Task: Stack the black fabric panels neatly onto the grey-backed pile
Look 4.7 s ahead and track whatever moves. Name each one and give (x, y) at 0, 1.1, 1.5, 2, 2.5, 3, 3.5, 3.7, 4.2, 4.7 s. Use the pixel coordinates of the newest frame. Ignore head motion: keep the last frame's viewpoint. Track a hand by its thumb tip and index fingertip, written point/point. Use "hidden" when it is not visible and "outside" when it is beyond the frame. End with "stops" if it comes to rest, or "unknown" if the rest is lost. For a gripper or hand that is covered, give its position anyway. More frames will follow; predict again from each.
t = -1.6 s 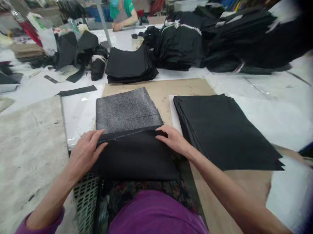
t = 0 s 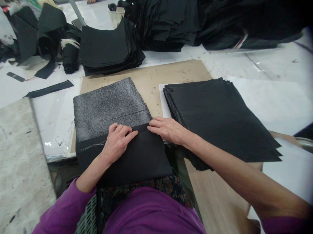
black fabric panel: (128, 158) (129, 158) (127, 157) (126, 161) (123, 160) (120, 161) (116, 161) (115, 162) (115, 162) (113, 165)
left hand: (131, 135)/(137, 133) (130, 136)/(139, 132) (131, 137)/(139, 133) (131, 137)/(137, 132) (115, 142)/(122, 138) (113, 145)/(119, 139) (97, 151)/(105, 143) (98, 152)/(105, 144) (82, 153)/(91, 148) (80, 155)/(86, 147)
right hand: (153, 131)/(149, 131) (152, 135)/(141, 131) (162, 131)/(151, 128) (143, 139)/(136, 131) (142, 141)/(131, 133) (126, 146)/(119, 137) (124, 146)/(114, 139) (111, 149)/(105, 142) (108, 151)/(97, 145) (94, 153)/(89, 148)

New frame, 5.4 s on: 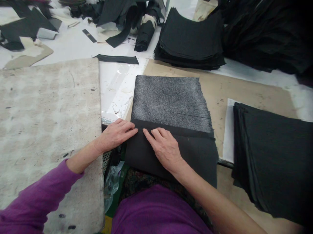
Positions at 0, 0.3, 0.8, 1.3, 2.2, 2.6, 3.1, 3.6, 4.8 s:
black fabric panel: (172, 156) (173, 157) (178, 158) (175, 158) (194, 160) (198, 164) (194, 159) (194, 160) (196, 172)
left hand: (131, 133)/(138, 131) (128, 135)/(136, 131) (128, 135)/(136, 131) (140, 139)/(145, 131) (212, 143)/(214, 139) (213, 143)/(212, 142) (207, 145)/(209, 142) (207, 145)/(210, 143) (208, 144)/(212, 140)
right hand: (151, 139)/(144, 130) (150, 139)/(142, 130) (150, 139)/(142, 130) (198, 147)/(190, 137) (223, 149)/(228, 139) (222, 146)/(231, 143) (221, 140)/(228, 137) (229, 140)/(228, 139) (222, 147)/(222, 148)

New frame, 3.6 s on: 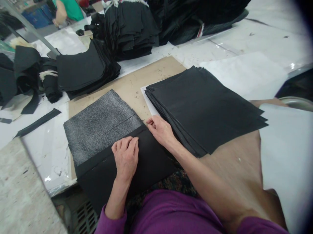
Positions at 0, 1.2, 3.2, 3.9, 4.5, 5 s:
black fabric panel: (129, 168) (133, 172) (201, 104) (201, 106) (202, 108) (204, 108)
left hand: (136, 143)/(138, 138) (134, 143)/(134, 138) (109, 148)/(106, 137) (130, 145)/(128, 137) (128, 143)/(127, 136) (134, 134)/(135, 131)
right hand: (150, 125)/(148, 124) (139, 140)/(140, 140) (237, 76)/(232, 79) unknown

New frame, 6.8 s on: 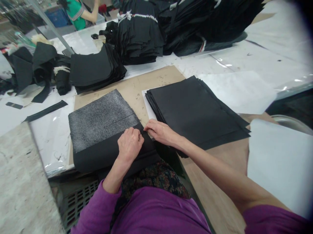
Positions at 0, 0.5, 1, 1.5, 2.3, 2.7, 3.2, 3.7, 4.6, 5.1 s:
black fabric panel: (115, 151) (114, 151) (114, 150) (114, 151) (110, 153) (125, 146) (120, 147) (111, 157) (113, 150) (114, 149)
left hand: (138, 135)/(138, 137) (137, 135)/(139, 137) (135, 137)/(137, 140) (131, 146)/(133, 149) (131, 146)/(130, 143) (120, 142)/(123, 134) unknown
right hand: (150, 130)/(145, 132) (149, 131)/(142, 131) (145, 129)/(141, 130) (146, 129)/(134, 126) (131, 133)/(128, 134) (132, 136)/(126, 135) (131, 136)/(131, 133) (133, 139)/(130, 135) (133, 126)/(132, 127) (136, 128)/(134, 130)

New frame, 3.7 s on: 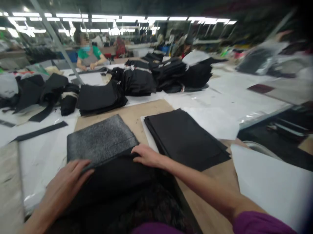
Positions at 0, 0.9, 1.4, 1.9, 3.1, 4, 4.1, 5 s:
black fabric panel: (112, 182) (114, 175) (115, 174) (115, 173) (116, 174) (110, 177) (110, 177) (106, 179)
left hand: (100, 172)/(100, 162) (123, 155)/(125, 153) (123, 157)/(128, 154) (123, 158)/(128, 154) (121, 159)/(124, 154) (103, 169)/(109, 162) (97, 171)/(104, 164) (78, 180)/(85, 172)
right hand: (135, 162)/(132, 157) (135, 148)/(133, 150) (137, 151)/(135, 153) (137, 149)/(134, 151) (131, 160)/(125, 151) (117, 166)/(112, 160) (117, 167)/(110, 160) (99, 176)/(92, 169)

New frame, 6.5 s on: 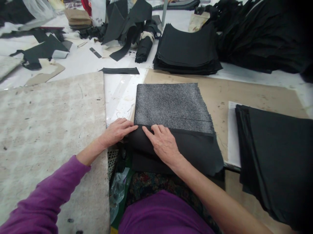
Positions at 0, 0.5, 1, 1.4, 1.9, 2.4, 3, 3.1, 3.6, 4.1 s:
black fabric panel: (174, 148) (177, 150) (175, 149) (177, 149) (175, 150) (190, 159) (191, 168) (191, 168) (191, 165) (186, 161)
left hand: (130, 131)/(138, 127) (126, 132)/(132, 128) (143, 136)/(148, 130) (145, 136)/(148, 130) (147, 137)/(145, 128) (150, 139)/(144, 132) (157, 140)/(156, 138) (158, 140)/(158, 140) (153, 132)/(151, 132) (143, 130)/(146, 127)
right hand: (153, 136)/(144, 127) (153, 136)/(144, 128) (156, 137)/(151, 129) (206, 146)/(197, 135) (205, 143)/(207, 137) (234, 151)/(228, 143) (226, 146)/(234, 133) (218, 145)/(220, 131) (163, 144)/(154, 137) (160, 143)/(151, 136)

